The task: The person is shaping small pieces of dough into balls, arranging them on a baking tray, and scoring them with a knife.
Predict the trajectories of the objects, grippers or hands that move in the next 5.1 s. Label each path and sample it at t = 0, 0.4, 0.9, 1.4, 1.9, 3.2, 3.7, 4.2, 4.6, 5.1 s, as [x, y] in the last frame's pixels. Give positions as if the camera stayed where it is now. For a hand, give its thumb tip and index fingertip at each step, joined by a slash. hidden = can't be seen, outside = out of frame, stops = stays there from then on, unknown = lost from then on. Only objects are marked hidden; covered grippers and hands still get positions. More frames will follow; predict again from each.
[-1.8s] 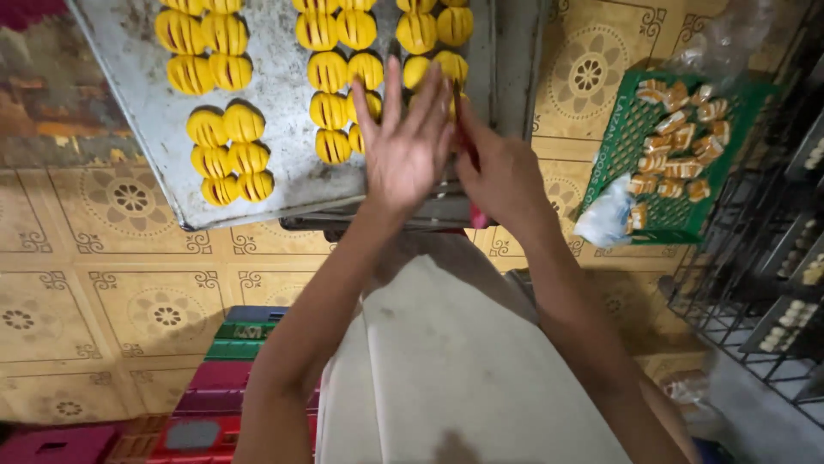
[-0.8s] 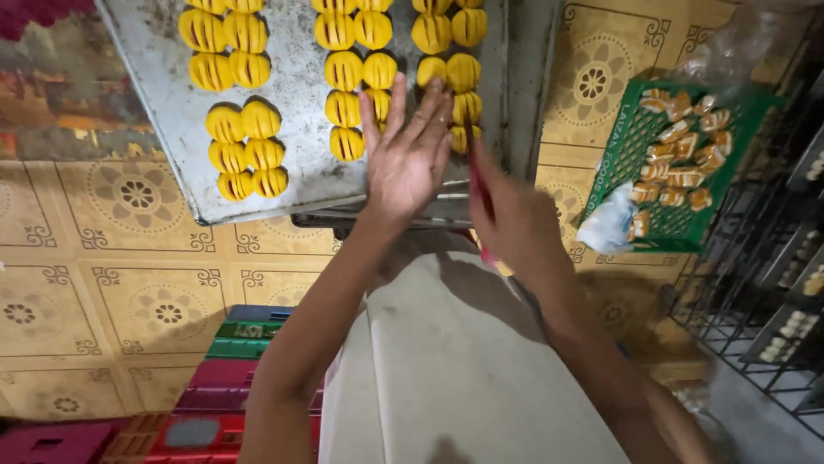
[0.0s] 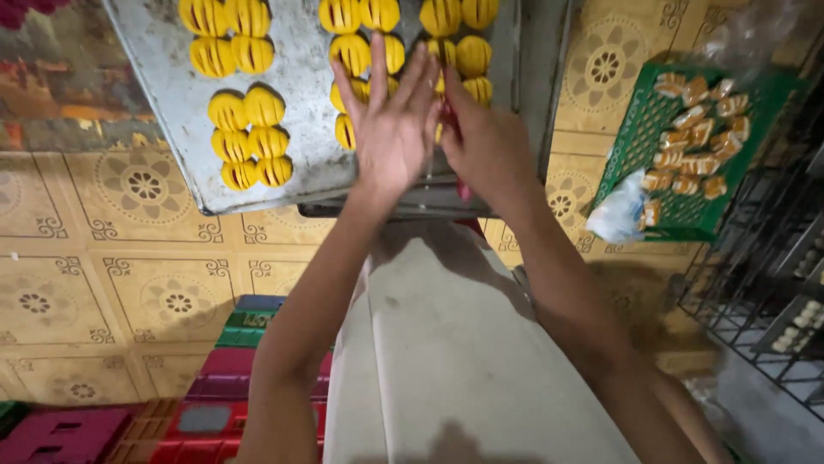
metal baking tray of scored yellow buns: [315, 45] [315, 45] [315, 45] [315, 45] outside hidden hidden hidden hidden hidden
red and pink utility knife: [455, 144] [468, 229] [455, 186] [511, 184] [516, 177] hidden hidden outside outside [377, 17]
left hand: [448, 95]/[435, 56] [438, 109]/[430, 69] [433, 101]/[423, 63] [272, 87]/[232, 41] [177, 63]/[198, 46] unknown
right hand: [449, 126]/[449, 65] [458, 197]/[454, 142] [452, 170]/[445, 112] [505, 169]/[515, 137] [530, 157]/[515, 134] unknown

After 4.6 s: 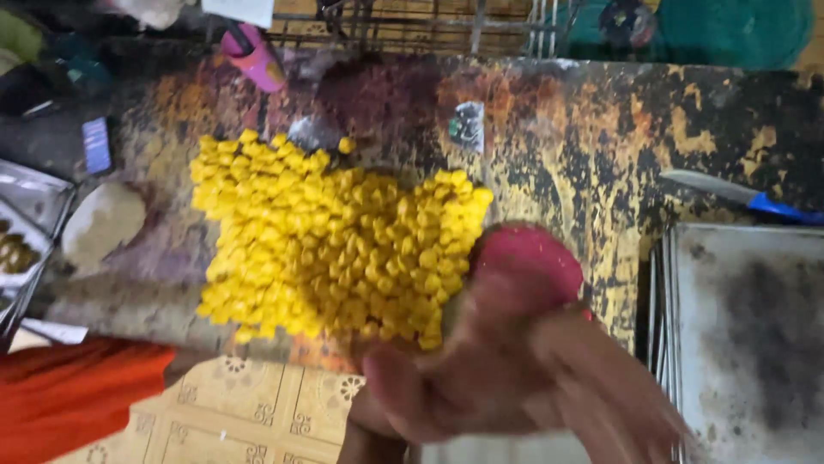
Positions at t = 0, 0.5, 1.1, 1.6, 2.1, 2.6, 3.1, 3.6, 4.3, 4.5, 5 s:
red and pink utility knife: [572, 313] [566, 348] [588, 279] [592, 258] stops
small yellow dough piece: hidden hidden hidden hidden [489, 335] [492, 322] [518, 311] [528, 313] [533, 331] [545, 315] [589, 305]
right hand: [555, 372]/[575, 330] [575, 362]/[584, 345] [591, 306]/[599, 286] [539, 321]/[537, 318] [535, 293]/[536, 284] [521, 329]/[522, 321] [539, 334]/[530, 319] [521, 326]/[529, 309] [530, 344]/[529, 338] [539, 341]/[538, 331] [576, 325]/[581, 326]

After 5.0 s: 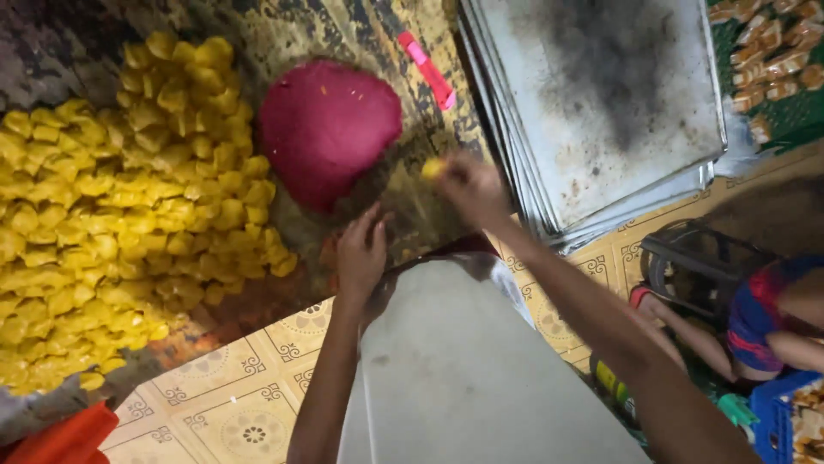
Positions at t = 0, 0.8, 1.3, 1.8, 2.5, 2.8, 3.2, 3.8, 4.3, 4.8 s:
small yellow dough piece: [434, 169] outside stops
small yellow dough piece: hidden hidden [366, 251] [353, 189] [380, 200] [381, 206] [396, 204] [418, 201] outside [538, 13]
small yellow dough piece: hidden hidden hidden hidden hidden hidden hidden hidden [357, 214] [397, 219]
left hand: [381, 226]/[380, 207] [213, 211]/[203, 207] [369, 262]/[356, 247] [359, 198]/[354, 191] [392, 206]/[384, 194] [386, 215]/[384, 201] [386, 209]/[385, 195] [245, 247]/[244, 241] [366, 227]/[353, 205] [411, 230]/[401, 211]
right hand: [438, 181]/[443, 178] [451, 138]/[443, 125] [357, 163]/[358, 158] [377, 224]/[356, 203] [388, 227]/[377, 205] [387, 216]/[384, 204] [397, 207]/[393, 199] [418, 208]/[423, 198] [538, 42]/[561, 6] [405, 134]/[402, 115]

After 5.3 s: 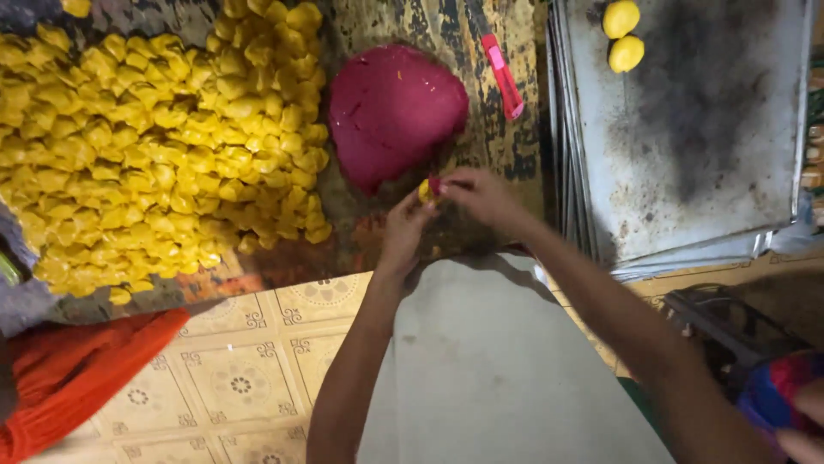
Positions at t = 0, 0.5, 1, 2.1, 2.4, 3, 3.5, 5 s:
small yellow dough piece: [427, 191] [463, 194] [449, 200] [482, 189] [657, 29] [651, 18] [645, 8] [645, 8]
small yellow dough piece: hidden hidden hidden hidden [397, 207] [453, 205] [434, 188] [456, 200]
left hand: [436, 206]/[428, 191] [469, 211]/[464, 193] [451, 213]/[450, 194] [318, 199]/[311, 197] [391, 217]/[380, 201] [453, 218]/[455, 207] [434, 194]/[431, 183] [457, 198]/[459, 189]
right hand: [446, 196]/[442, 187] [468, 199]/[468, 187] [460, 204]/[457, 198] [483, 195]/[487, 182] [658, 50]/[656, 33] [488, 132]/[490, 110] [456, 181]/[452, 176] [461, 200]/[459, 200]

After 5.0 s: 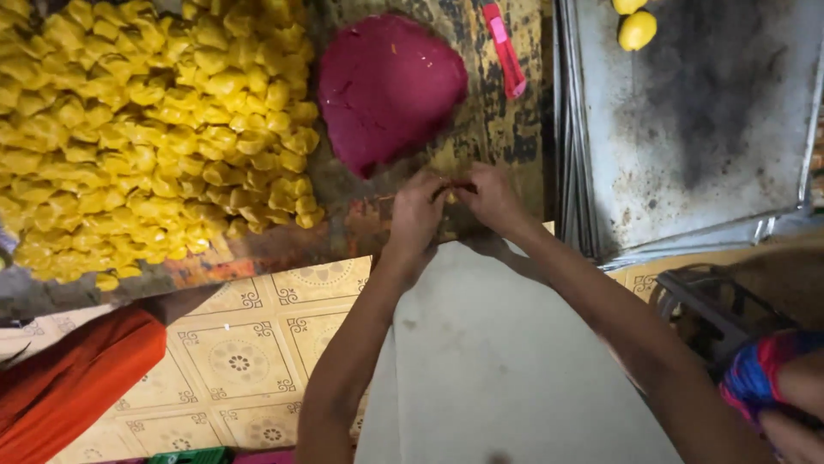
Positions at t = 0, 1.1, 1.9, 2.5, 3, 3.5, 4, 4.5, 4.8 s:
small yellow dough piece: [451, 193] [650, 6] [665, 10] stops
small yellow dough piece: hidden hidden [412, 199] [438, 160] [454, 165] [453, 182] [467, 170] [605, 83] hidden
left hand: [452, 192]/[454, 182] [389, 194]/[388, 176] [414, 212]/[409, 191] [433, 166]/[432, 163] [457, 189]/[452, 161] [453, 187]/[455, 180] [473, 207]/[469, 169] [454, 185]/[457, 164] [407, 194]/[405, 179]
right hand: [456, 193]/[454, 193] [639, 41]/[673, 5] [476, 88]/[471, 61] [453, 202]/[441, 170] [466, 174]/[464, 160] [461, 190]/[468, 193] [473, 180]/[473, 178] [626, 91]/[618, 61] outside

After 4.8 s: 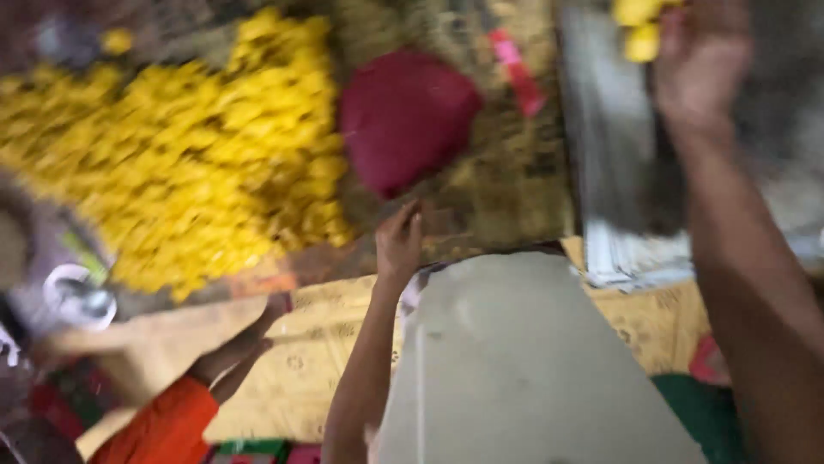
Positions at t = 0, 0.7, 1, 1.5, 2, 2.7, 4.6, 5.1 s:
small yellow dough piece: hidden [371, 181] [419, 228] [432, 180] [459, 186] hidden [669, 13] [669, 13]
left hand: [415, 219]/[413, 204] [374, 194]/[360, 182] [417, 237]/[412, 228] [422, 184]/[420, 176] [456, 199]/[452, 179] [441, 213]/[448, 191] [331, 194]/[329, 192] [409, 230]/[402, 222]
right hand: [682, 12]/outside [464, 145]/[460, 136] [436, 146]/[437, 144] [449, 215]/[435, 205] [458, 196]/[455, 177] [473, 195]/[467, 182] [479, 178]/[476, 164] [433, 145]/[433, 141]

